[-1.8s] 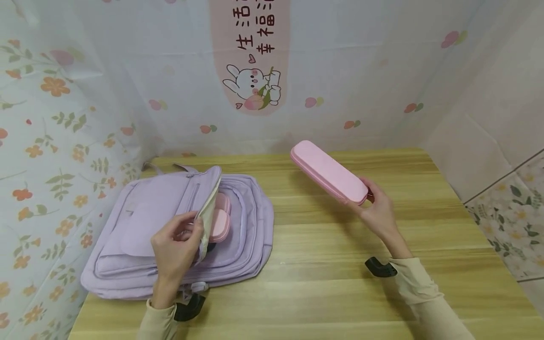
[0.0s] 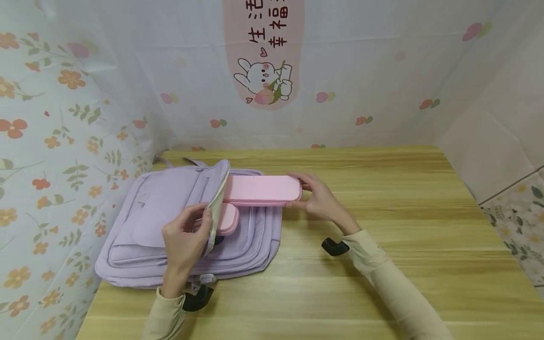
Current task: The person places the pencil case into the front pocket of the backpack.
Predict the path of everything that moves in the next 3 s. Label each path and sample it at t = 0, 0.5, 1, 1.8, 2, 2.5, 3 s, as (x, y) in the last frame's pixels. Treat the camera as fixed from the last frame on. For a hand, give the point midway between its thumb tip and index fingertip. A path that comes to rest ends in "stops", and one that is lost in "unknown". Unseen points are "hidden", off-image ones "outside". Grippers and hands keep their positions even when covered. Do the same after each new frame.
pink pencil case: (258, 190) (249, 189) (244, 189) (240, 191) (237, 191) hidden hidden
left hand: (211, 209) (218, 209) (219, 208) (221, 209) (222, 211) (229, 211) (244, 219)
right hand: (290, 191) (278, 191) (263, 191) (249, 194) (242, 194) (260, 193) (273, 194)

